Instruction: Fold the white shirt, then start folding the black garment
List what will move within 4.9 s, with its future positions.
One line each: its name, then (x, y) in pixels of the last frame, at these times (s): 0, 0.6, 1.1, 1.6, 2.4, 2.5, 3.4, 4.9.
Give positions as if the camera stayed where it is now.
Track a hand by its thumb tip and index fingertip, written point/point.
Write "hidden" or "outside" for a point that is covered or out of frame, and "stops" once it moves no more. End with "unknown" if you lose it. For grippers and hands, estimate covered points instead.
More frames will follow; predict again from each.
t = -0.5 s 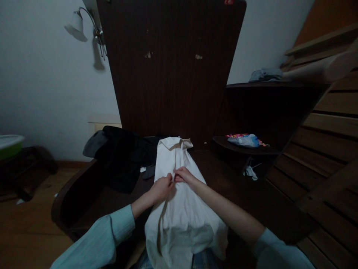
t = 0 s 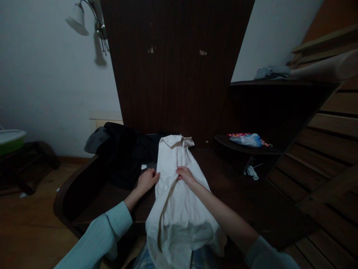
left hand: (158, 173)/(155, 177) (157, 173)/(154, 178) (160, 175)/(157, 173) (156, 167)/(159, 165) (162, 166)/(163, 164) (161, 165)/(163, 165) (165, 170)/(166, 171) (183, 184)/(186, 184)
right hand: (175, 171)/(176, 170) (178, 171)/(180, 168) (177, 173)/(179, 169) (176, 172)/(179, 170) (177, 173)/(176, 171) (177, 172)/(176, 171) (177, 172)/(176, 171) (184, 154)/(187, 156)

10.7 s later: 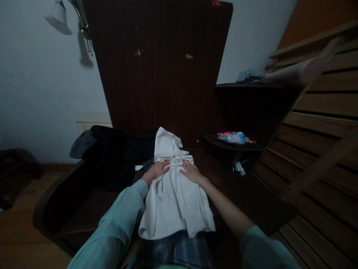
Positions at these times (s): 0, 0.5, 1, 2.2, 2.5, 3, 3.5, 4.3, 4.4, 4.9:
left hand: (169, 169)/(171, 164) (166, 172)/(167, 169) (175, 182)/(179, 176) (177, 215)/(178, 200) (170, 235)/(178, 204) (181, 240)/(181, 213) (168, 225)/(178, 211) (172, 234)/(181, 212) (172, 233)/(181, 212) (170, 228)/(181, 219)
right hand: (180, 172)/(181, 166) (185, 173)/(184, 167) (195, 183)/(192, 175) (188, 224)/(179, 213) (189, 214)/(180, 205) (200, 229)/(190, 220) (213, 232)/(207, 230) (178, 185)/(177, 176) stops

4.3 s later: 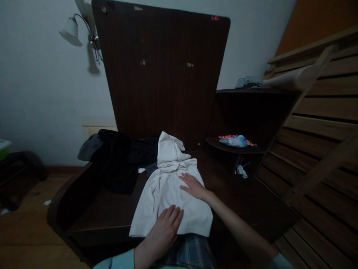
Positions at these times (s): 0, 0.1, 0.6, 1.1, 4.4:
white shirt: (174, 187) (174, 188) (175, 188) (173, 188) (182, 190)
left hand: (175, 234)/(184, 213) (175, 233)/(183, 212) (173, 228)/(183, 219) (176, 228)/(184, 220) (189, 213)/(184, 211)
right hand: (180, 187)/(179, 178) (180, 186)/(179, 176) (180, 188)/(179, 178) (184, 172)/(178, 169) (176, 168)/(176, 170)

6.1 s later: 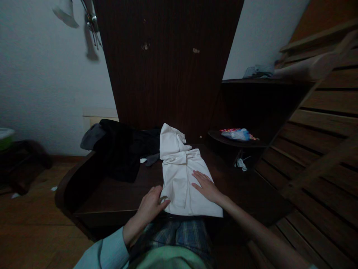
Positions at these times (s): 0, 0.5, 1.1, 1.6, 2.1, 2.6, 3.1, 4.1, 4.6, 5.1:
left hand: (166, 200)/(163, 198) (161, 203)/(161, 203) (157, 208)/(161, 201) (152, 210)/(156, 204) (150, 212)/(154, 206) (155, 211)/(164, 191) (153, 212)/(164, 193) (174, 216)/(187, 204) (180, 215)/(189, 200) (184, 214)/(192, 197)
right hand: (193, 184)/(191, 176) (185, 212)/(179, 202) (192, 211)/(187, 210) (201, 199)/(199, 187) (204, 200)/(200, 190) (216, 217)/(209, 203) (224, 213)/(211, 202) (201, 216)/(190, 199) (194, 215)/(189, 198) (219, 197)/(213, 190)

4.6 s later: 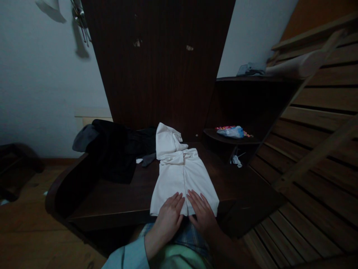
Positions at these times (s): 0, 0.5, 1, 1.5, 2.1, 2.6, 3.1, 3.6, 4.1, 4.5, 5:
left hand: (177, 214)/(186, 199) (181, 213)/(189, 196) (180, 216)/(189, 197) (181, 211)/(189, 199) (169, 215)/(182, 203) (180, 215)/(189, 207) (181, 211)/(186, 192) (180, 213)/(184, 202) (185, 209)/(188, 203) (182, 203)/(187, 201) (179, 208)/(188, 203)
right hand: (191, 214)/(185, 197) (215, 195)/(209, 188) (203, 212)/(192, 205) (200, 214)/(191, 203) (199, 213)/(191, 201) (196, 212)/(187, 205) (194, 208)/(187, 191) (208, 205)/(200, 199) (215, 209)/(209, 201) (217, 209)/(210, 202) (212, 208)/(204, 203)

